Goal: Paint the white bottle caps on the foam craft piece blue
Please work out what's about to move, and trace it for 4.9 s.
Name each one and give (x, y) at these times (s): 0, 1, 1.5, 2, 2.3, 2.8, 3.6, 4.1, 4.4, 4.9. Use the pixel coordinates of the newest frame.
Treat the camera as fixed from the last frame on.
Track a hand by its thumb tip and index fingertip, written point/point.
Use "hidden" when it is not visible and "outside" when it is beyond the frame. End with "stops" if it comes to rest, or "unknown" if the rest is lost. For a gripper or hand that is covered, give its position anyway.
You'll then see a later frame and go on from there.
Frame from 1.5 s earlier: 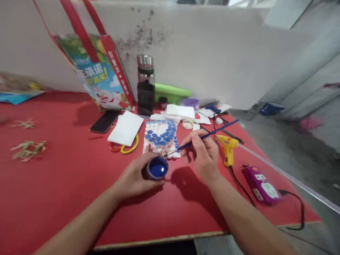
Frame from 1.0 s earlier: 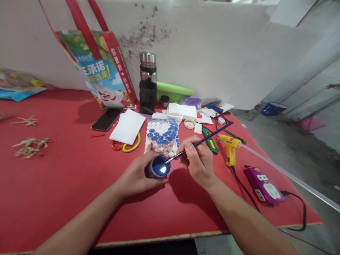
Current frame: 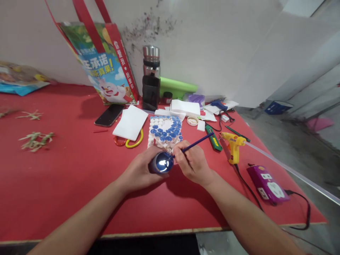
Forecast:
blue-handled paintbrush: (192, 145) (199, 144) (205, 139) (207, 138) (217, 127) (204, 129) stops
right hand: (175, 149)/(174, 158) (181, 146)/(179, 155) (188, 140)/(184, 149) (190, 140)/(186, 149) (204, 125)/(199, 135) (192, 128)/(190, 140) stops

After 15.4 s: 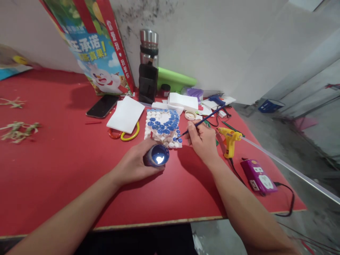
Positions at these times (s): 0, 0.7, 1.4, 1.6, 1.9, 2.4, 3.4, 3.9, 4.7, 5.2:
small jar of blue paint: (158, 156) (158, 156) (158, 157) (158, 157) (158, 157) (159, 157) (159, 158) (159, 159) (146, 149) (133, 151)
blue-handled paintbrush: (201, 122) (201, 121) (199, 122) (199, 122) (199, 122) (200, 121) (199, 121) (201, 121) (206, 120) (209, 120)
left hand: (163, 166)/(163, 150) (164, 166)/(163, 150) (162, 166)/(163, 150) (163, 166)/(163, 150) (163, 166)/(164, 149) (164, 166)/(164, 150) (163, 166)/(165, 151) (163, 167)/(166, 152) (154, 161)/(152, 140) (143, 161)/(136, 141)
right hand: (188, 123)/(188, 133) (188, 123)/(188, 133) (186, 124)/(187, 134) (186, 123)/(187, 134) (186, 124)/(187, 134) (187, 124)/(186, 132) (186, 122)/(187, 131) (188, 122)/(187, 131) (195, 118)/(194, 129) (198, 116)/(196, 127)

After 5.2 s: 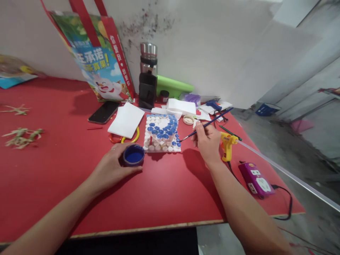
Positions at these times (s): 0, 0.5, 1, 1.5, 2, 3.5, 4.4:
left hand: (143, 165)/(136, 146) (127, 174)/(114, 150) (57, 172)/(96, 165) (129, 167)/(123, 146) (138, 167)/(131, 141) (141, 167)/(135, 144) (142, 167)/(137, 145)

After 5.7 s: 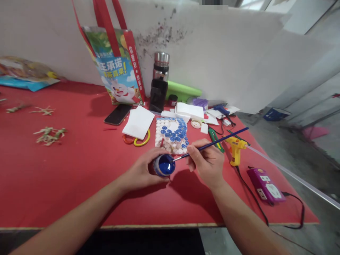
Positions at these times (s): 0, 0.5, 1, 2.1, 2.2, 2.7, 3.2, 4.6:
small jar of blue paint: (164, 165) (164, 165) (164, 165) (160, 159) stops
blue-handled paintbrush: (210, 144) (196, 146) (200, 145) (229, 132) (224, 131) (211, 133) (209, 133) (212, 131)
left hand: (171, 179)/(171, 155) (169, 179)/(171, 154) (169, 179)/(171, 154) (168, 172)/(165, 149) stops
right hand: (187, 146)/(188, 154) (175, 151)/(178, 159) (180, 147)/(183, 156) (216, 126)/(213, 138) (210, 127)/(209, 138) (196, 131)/(199, 144) (194, 132)/(198, 144) (198, 130)/(201, 142)

